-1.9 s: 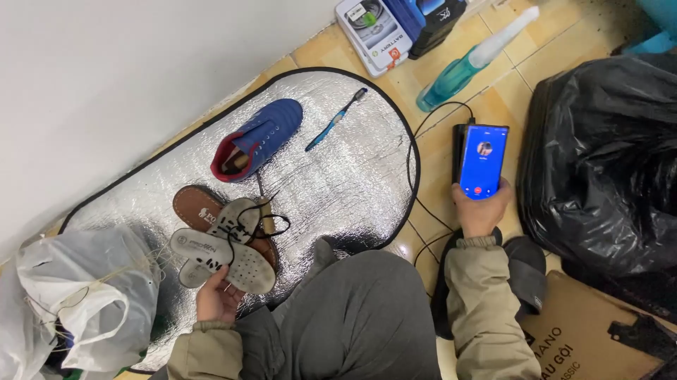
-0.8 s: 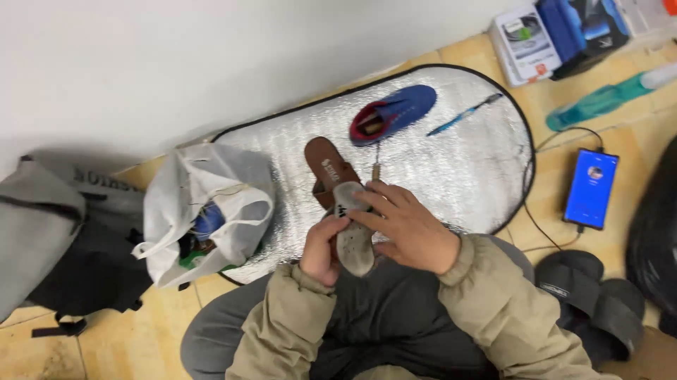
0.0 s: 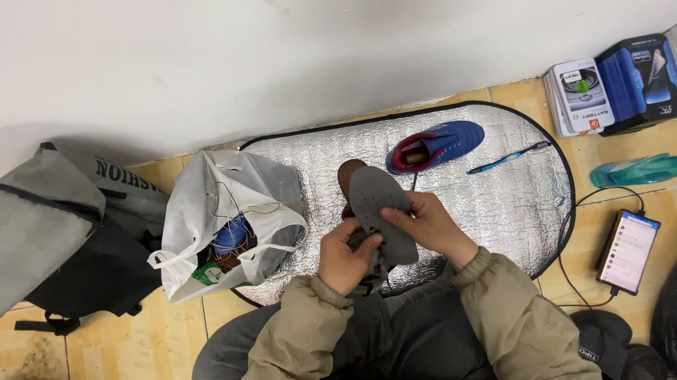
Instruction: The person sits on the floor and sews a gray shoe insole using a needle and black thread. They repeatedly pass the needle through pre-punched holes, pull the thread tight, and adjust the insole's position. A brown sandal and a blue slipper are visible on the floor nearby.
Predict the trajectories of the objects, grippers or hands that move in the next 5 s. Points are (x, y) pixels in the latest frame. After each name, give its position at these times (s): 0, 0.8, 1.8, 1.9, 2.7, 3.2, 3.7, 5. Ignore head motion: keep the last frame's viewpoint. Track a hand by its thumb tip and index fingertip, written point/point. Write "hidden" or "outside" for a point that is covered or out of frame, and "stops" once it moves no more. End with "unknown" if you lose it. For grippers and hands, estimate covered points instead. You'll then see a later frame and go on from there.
gray perforated insoles laced together: (382, 218) (399, 254) (357, 209) (358, 208) (400, 218) (396, 223) (403, 233) (410, 213)
black lace thread: (376, 259) (376, 222) (387, 243) (389, 240) (386, 232) (393, 236) (400, 241) (389, 229)
left hand: (377, 232)/(372, 229) (378, 239)/(377, 233) (359, 235)/(351, 231) (361, 235)/(355, 228) (388, 244)/(385, 228) (395, 240)/(393, 226) (396, 242)/(398, 237) (390, 231)/(380, 215)
right hand: (388, 214)/(380, 208) (463, 252)/(466, 199) (622, 238)/(662, 253) (626, 238)/(664, 254) (421, 205)/(425, 167) (398, 232)/(397, 231) (406, 235)/(407, 241) (411, 228)/(405, 227)

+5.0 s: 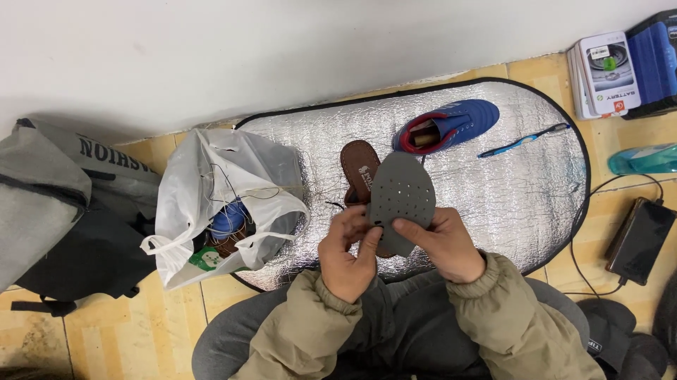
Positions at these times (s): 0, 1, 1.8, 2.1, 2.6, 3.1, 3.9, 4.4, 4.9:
gray perforated insoles laced together: (400, 207) (407, 219) (407, 218) (407, 215) (414, 210) (415, 210) (417, 211) (429, 204) (435, 201)
black lace thread: (378, 225) (384, 231) (384, 236) (381, 234) (386, 231) (385, 230) (385, 235) (381, 256) (397, 238)
left hand: (378, 228)/(367, 211) (378, 229)/(382, 225) (380, 230)/(384, 226) (393, 235)/(381, 235) (399, 243)/(378, 243) (399, 251)/(376, 245) (393, 244)/(381, 238) (374, 278)/(360, 279) (388, 261)/(386, 260)
right hand: (401, 223)/(395, 222) (389, 220)/(391, 218) (395, 230)/(393, 218) (396, 229)/(395, 218) (403, 223)/(401, 213) (403, 225)/(402, 212) (403, 240)/(400, 231) (416, 220)/(416, 219) (420, 217)/(422, 214)

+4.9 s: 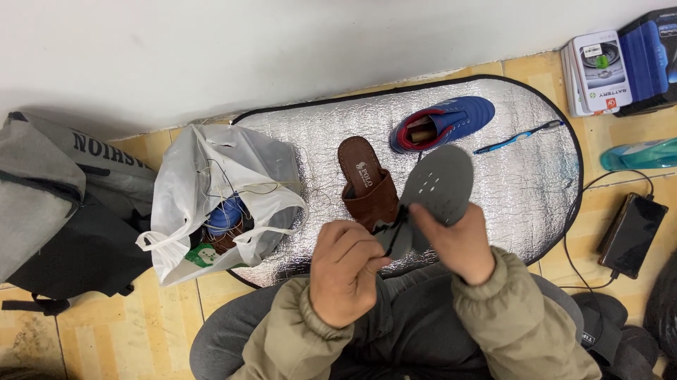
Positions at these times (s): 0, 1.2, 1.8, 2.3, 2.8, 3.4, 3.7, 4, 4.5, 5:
gray perforated insoles laced together: (432, 196) (403, 255) (374, 243) (376, 233) (370, 251) (380, 246) (374, 247) (377, 238) stops
black lace thread: (395, 234) (383, 221) (380, 231) (378, 227) (374, 242) (380, 231) (375, 238) (376, 231) stops
left hand: (385, 257)/(383, 256) (377, 262)/(380, 240) (370, 256)/(376, 242) (368, 260)/(370, 252) (363, 250)/(368, 246) (368, 245)/(377, 242) stops
right hand: (417, 213)/(418, 210) (401, 279)/(392, 272) (391, 249)/(388, 240) (386, 255)/(381, 248) (384, 249)/(380, 250) (379, 244)/(383, 245) (382, 244)/(382, 245) (381, 241)/(376, 236) stops

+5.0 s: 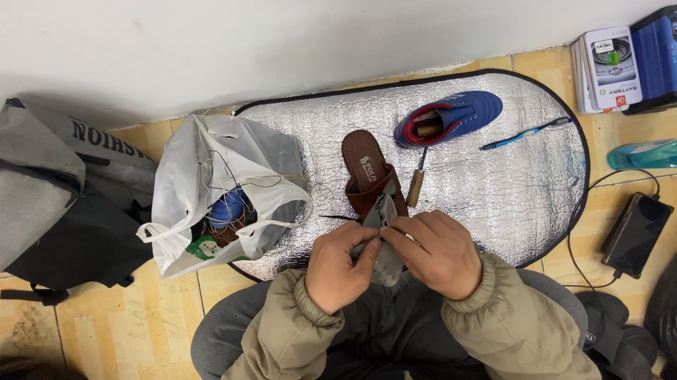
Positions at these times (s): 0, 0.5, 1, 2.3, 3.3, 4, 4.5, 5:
gray perforated insoles laced together: (385, 234) (385, 239) (383, 235) (387, 232) (385, 250) (382, 206) (354, 204) (361, 211)
black lace thread: (382, 226) (387, 232) (390, 227) (391, 216) (388, 218) (421, 175) (358, 238) (365, 233)
wooden-handled awl needle: (418, 178) (418, 178) (418, 178) (418, 178) (418, 178) (418, 178) (429, 176) (497, 184)
left hand: (377, 240)/(382, 238) (373, 235)/(378, 235) (370, 231)/(375, 229) (375, 229)/(378, 225) (375, 234)/(379, 231) (370, 231)/(375, 220) (346, 230)/(344, 219) (357, 236)/(356, 220)
right hand: (391, 238)/(380, 229) (397, 236)/(396, 221) (403, 226)/(402, 216) (397, 227)/(401, 224) (421, 259)/(390, 210) (378, 221)/(376, 231) (420, 185)/(433, 186) (500, 197)/(501, 185)

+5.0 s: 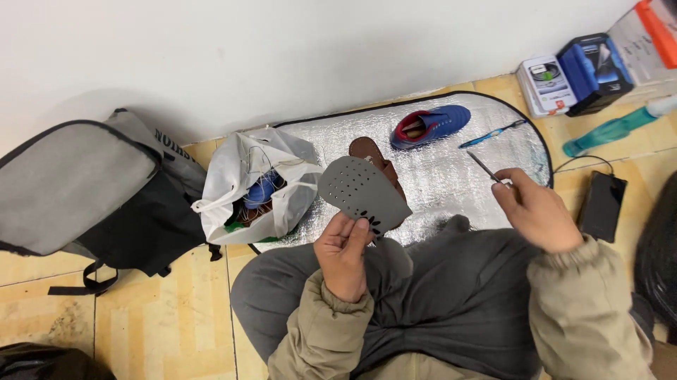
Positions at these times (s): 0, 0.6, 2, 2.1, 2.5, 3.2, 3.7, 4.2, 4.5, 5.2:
gray perforated insoles laced together: (367, 203) (388, 228) (401, 249) (401, 249) (400, 241) stops
black lace thread: (371, 223) (397, 246) (410, 270) (411, 272) (412, 263) (416, 264) (417, 265) (416, 262) (408, 258) (414, 260)
wooden-handled awl needle: (495, 177) (431, 245) (430, 282) (430, 283) (426, 272) (430, 272) (434, 276) (431, 268) (441, 269) (429, 270)
left hand: (363, 225)/(363, 211) (389, 250)/(389, 231) (403, 282)/(401, 256) (404, 282)/(402, 257) (408, 272)/(403, 249) (409, 273)/(409, 253) (411, 272)/(412, 254) (410, 270)/(408, 248) stops
right hand: (499, 191)/(500, 181) (438, 257)/(430, 244) (438, 291)/(432, 276) (438, 290)/(432, 275) (437, 275)/(430, 264) (440, 276)/(436, 266) (435, 282)/(431, 270) (439, 270)/(436, 263) (443, 275)/(441, 261) (434, 277)/(431, 263)

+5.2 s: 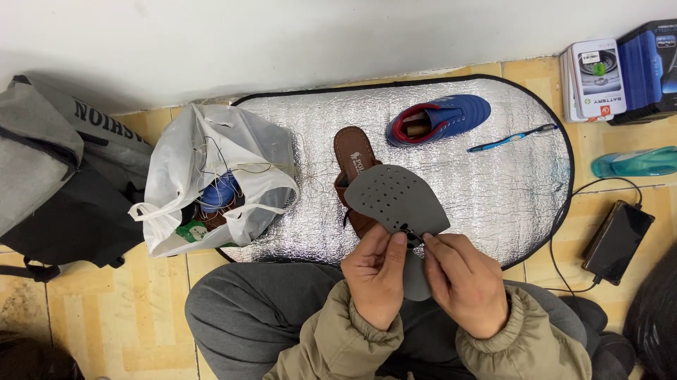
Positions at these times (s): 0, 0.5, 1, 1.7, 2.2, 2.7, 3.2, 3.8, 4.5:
black lace thread: (409, 234) (411, 238) (410, 237) (413, 237) (413, 241) (415, 239) (416, 236) (426, 242) (433, 244)
wooden-handled awl needle: (425, 242) (424, 244) (424, 243) (424, 243) (428, 254) (442, 257) (429, 240) (457, 299) (466, 306)
left hand: (402, 240)/(399, 221) (405, 244)/(402, 223) (406, 243)/(405, 228) (406, 245)/(403, 226) (406, 244)/(407, 230) (408, 246)/(407, 228) (405, 244)/(406, 229) (407, 246)/(407, 237) (406, 245)/(407, 228)
right hand: (429, 252)/(427, 238) (426, 255)/(426, 241) (425, 254)/(426, 239) (429, 250)/(427, 236) (428, 258)/(425, 247) (430, 256)/(428, 245) (431, 251)/(431, 240) (446, 265)/(440, 254) (453, 274)/(447, 269)

